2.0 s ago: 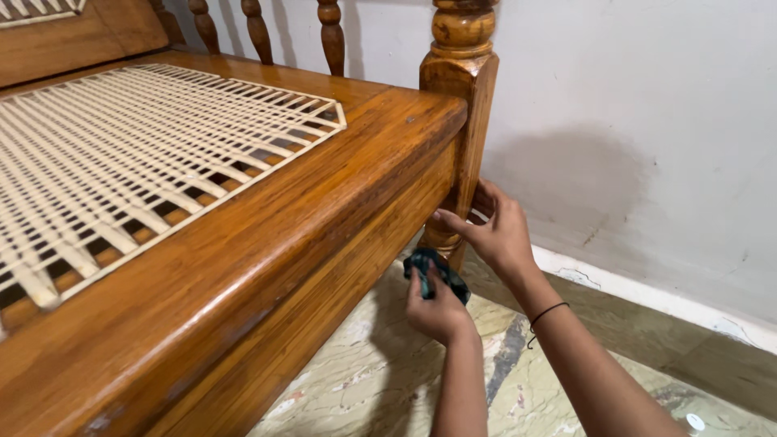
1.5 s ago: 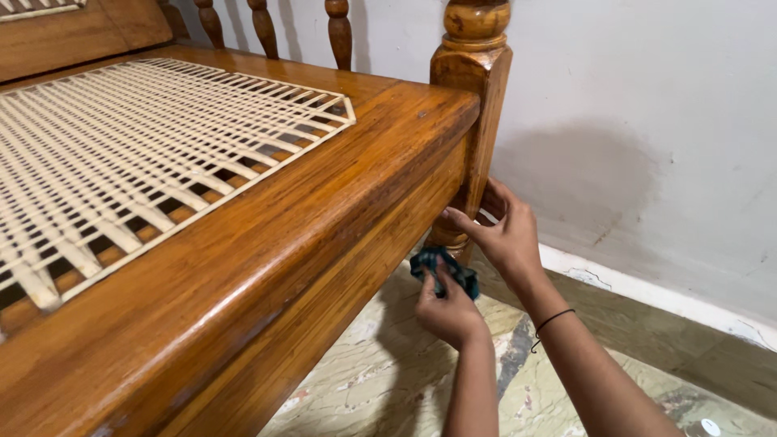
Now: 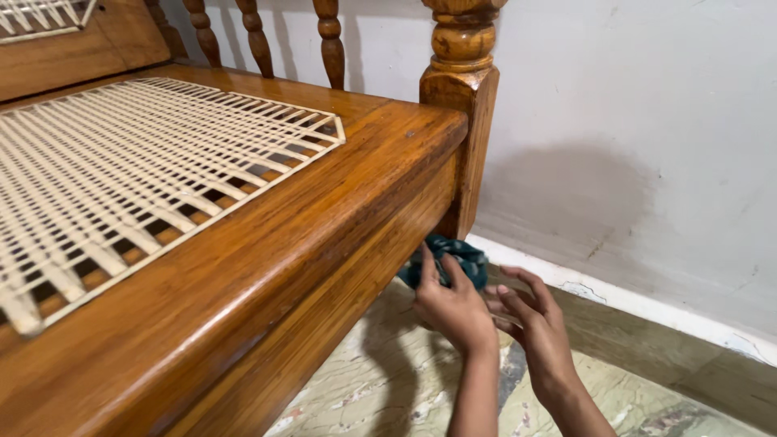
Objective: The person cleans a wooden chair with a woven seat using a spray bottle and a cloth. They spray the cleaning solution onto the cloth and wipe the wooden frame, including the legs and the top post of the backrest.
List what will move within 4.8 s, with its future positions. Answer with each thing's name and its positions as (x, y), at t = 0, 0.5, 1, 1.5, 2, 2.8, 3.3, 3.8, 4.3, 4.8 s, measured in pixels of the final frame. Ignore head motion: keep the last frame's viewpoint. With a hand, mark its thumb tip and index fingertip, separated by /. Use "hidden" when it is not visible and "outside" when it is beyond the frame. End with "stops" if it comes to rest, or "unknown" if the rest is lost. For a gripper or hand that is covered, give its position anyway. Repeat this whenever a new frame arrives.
dark green patterned cloth: (447, 260) (471, 248) (475, 216) (520, 216) (501, 223) (496, 288) (486, 224) (488, 221) (485, 214) (483, 217)
left hand: (447, 257)/(425, 246) (461, 278)/(445, 249) (470, 278)/(473, 248) (471, 234)/(474, 206) (463, 135)/(436, 55) (483, 145)/(434, 70) (478, 137)/(434, 70) (484, 134)/(437, 81) stops
right hand: (504, 289)/(504, 272) (458, 267)/(473, 237) (457, 242)/(480, 192) (495, 217)/(535, 197) (456, 222)/(485, 207) (494, 260)/(532, 270) (473, 236)/(479, 227) (479, 231)/(474, 224) (484, 229)/(483, 223) (482, 232)/(483, 224)

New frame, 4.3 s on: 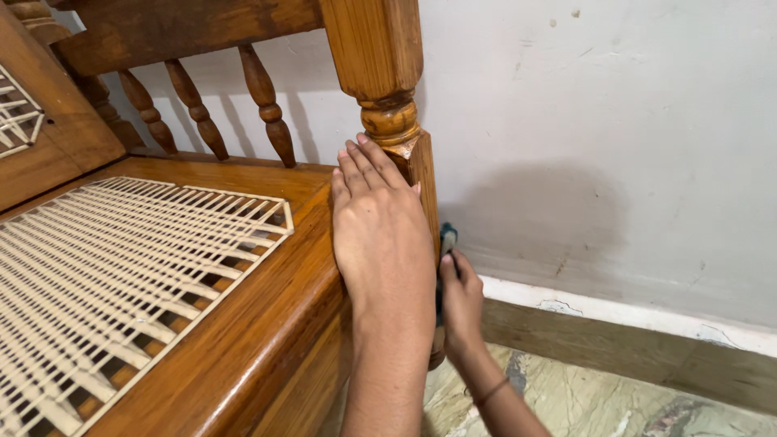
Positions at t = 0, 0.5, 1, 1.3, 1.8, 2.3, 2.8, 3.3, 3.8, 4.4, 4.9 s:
dark green patterned cloth: (447, 243) (445, 246) (451, 251) (448, 238) (450, 230) (451, 221) (452, 240) (432, 234) (429, 223) (438, 201) (437, 203)
left hand: (415, 184)/(365, 144) (415, 185)/(368, 146) (410, 189)/(367, 145) (412, 191)/(367, 147) (407, 196)/(365, 147) (420, 233)/(363, 144) (426, 184)/(364, 147) (388, 147)/(350, 132) (397, 146)/(359, 134) (408, 174)/(352, 146) (399, 176)/(352, 143)
right hand: (447, 258)/(447, 250) (446, 261)/(447, 251) (412, 265)/(424, 254) (410, 267)/(414, 258) (439, 246)/(429, 240) (438, 239)/(432, 234) (425, 251)/(424, 251) (421, 247)/(439, 231) (419, 244)/(434, 229) (414, 233)/(432, 212) (421, 220)/(435, 204)

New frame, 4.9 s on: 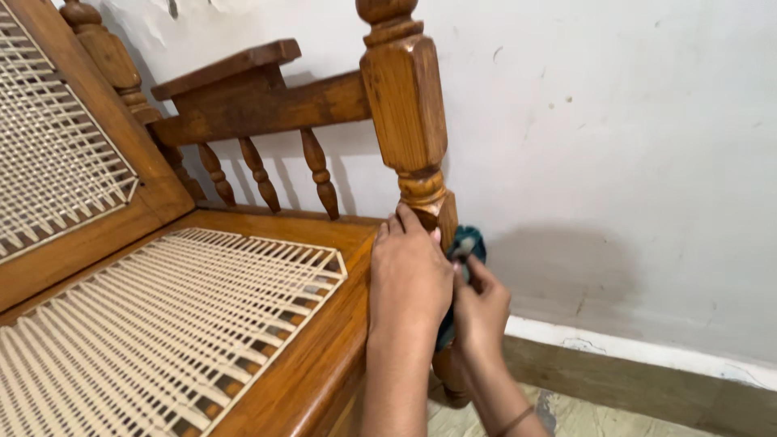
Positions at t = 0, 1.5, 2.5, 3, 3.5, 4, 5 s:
dark green patterned cloth: (466, 252) (442, 195) (461, 239) (469, 257) (458, 249) (459, 237) (431, 208)
left hand: (434, 234)/(396, 207) (405, 185)/(400, 224) (404, 185)/(399, 212) (407, 191)/(397, 215) (407, 196)/(398, 218) (401, 192)/(396, 203) (368, 191)/(365, 196)
right hand: (453, 268)/(464, 253) (451, 217)/(452, 211) (456, 246)/(459, 249) (465, 267)/(470, 263) (457, 265)/(462, 256) (457, 254)/(461, 244) (421, 201)/(460, 170)

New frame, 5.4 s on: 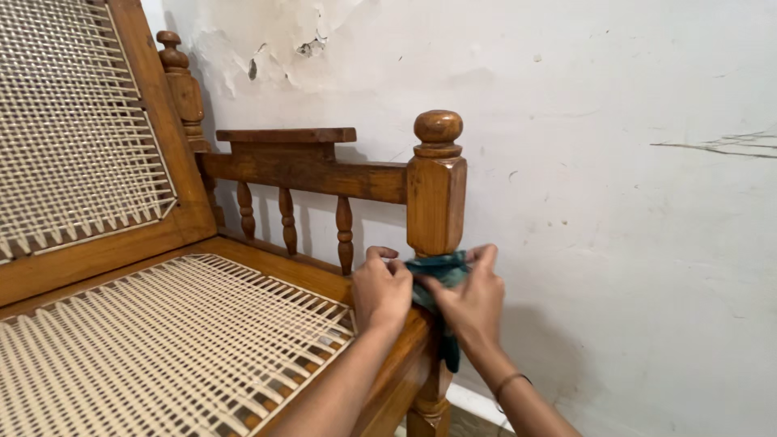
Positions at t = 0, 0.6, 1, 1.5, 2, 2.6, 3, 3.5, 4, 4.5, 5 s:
dark green patterned cloth: (438, 277) (448, 285) (440, 278) (443, 282) (433, 275) (441, 280) (443, 293) (437, 270) (448, 274) (450, 260) (451, 227)
left hand: (394, 261)/(389, 257) (404, 248)/(393, 240) (405, 244)/(395, 236) (394, 247)/(388, 240) (386, 244)/(375, 232) (391, 245)/(382, 234) (389, 247)/(379, 237) (388, 251)/(378, 238) (399, 249)/(388, 238) (398, 245)/(389, 236) (429, 156)/(422, 125)
right hand: (422, 276)/(466, 264) (446, 268)/(475, 274) (441, 268)/(470, 266) (423, 295)/(455, 258) (443, 268)/(441, 247) (432, 293)/(459, 254) (461, 292)/(474, 262) (423, 279)/(434, 271) (448, 279)/(462, 258) (449, 261)/(446, 255) (447, 235)/(454, 221)

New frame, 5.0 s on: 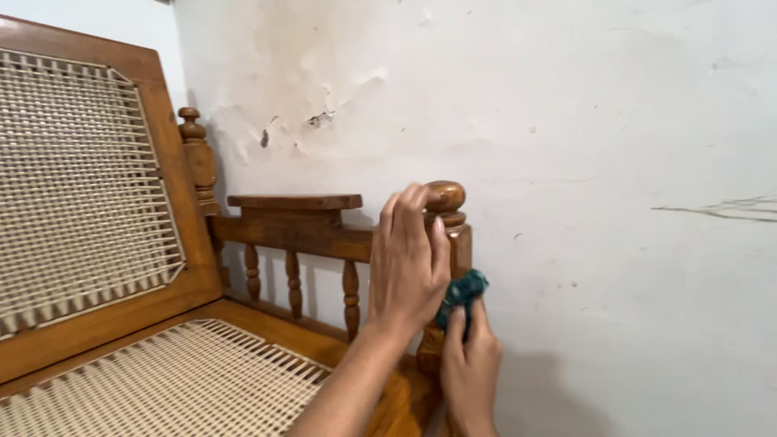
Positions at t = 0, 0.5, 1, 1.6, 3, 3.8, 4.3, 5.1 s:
dark green patterned cloth: (461, 295) (458, 276) (454, 291) (462, 298) (384, 294) (401, 313) (412, 311) (417, 314)
left hand: (439, 228)/(431, 197) (456, 209)/(437, 175) (452, 215)/(437, 182) (454, 214)/(441, 182) (333, 267)/(344, 273) (435, 324)/(401, 302) (429, 318)/(409, 307) (429, 335)/(419, 316)
right hand: (459, 305)/(464, 287) (450, 288)/(458, 264) (446, 297)/(464, 263) (458, 308)/(460, 284) (411, 273)/(400, 264) (432, 255)/(426, 223) (443, 249)/(439, 221) (447, 250)/(444, 225)

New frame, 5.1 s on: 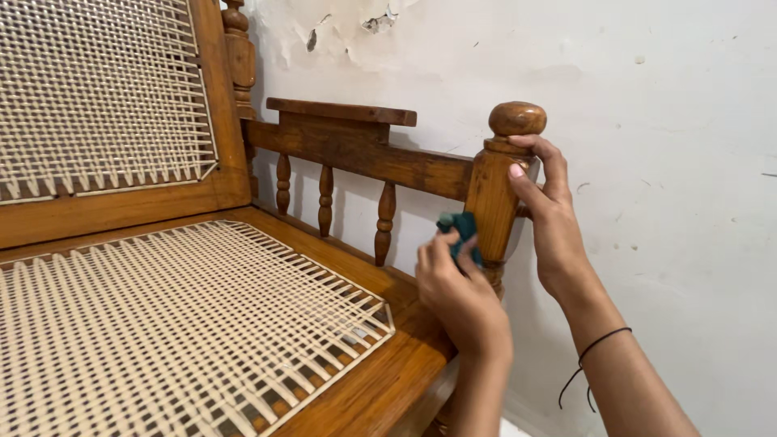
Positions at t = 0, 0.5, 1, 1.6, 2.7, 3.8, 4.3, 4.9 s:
dark green patterned cloth: (460, 237) (468, 232) (469, 203) (494, 248) (483, 241) (478, 202) (482, 182) (489, 141)
left hand: (469, 260)/(462, 239) (475, 253)/(468, 237) (477, 232)/(474, 208) (505, 266)/(498, 241) (492, 265)/(488, 234) (485, 221)/(484, 195) (486, 202)/(489, 172) (479, 165)/(488, 136)
right hand: (514, 170)/(513, 145) (514, 168)/(515, 141) (515, 171)/(511, 143) (516, 170)/(509, 143) (533, 183)/(515, 139) stops

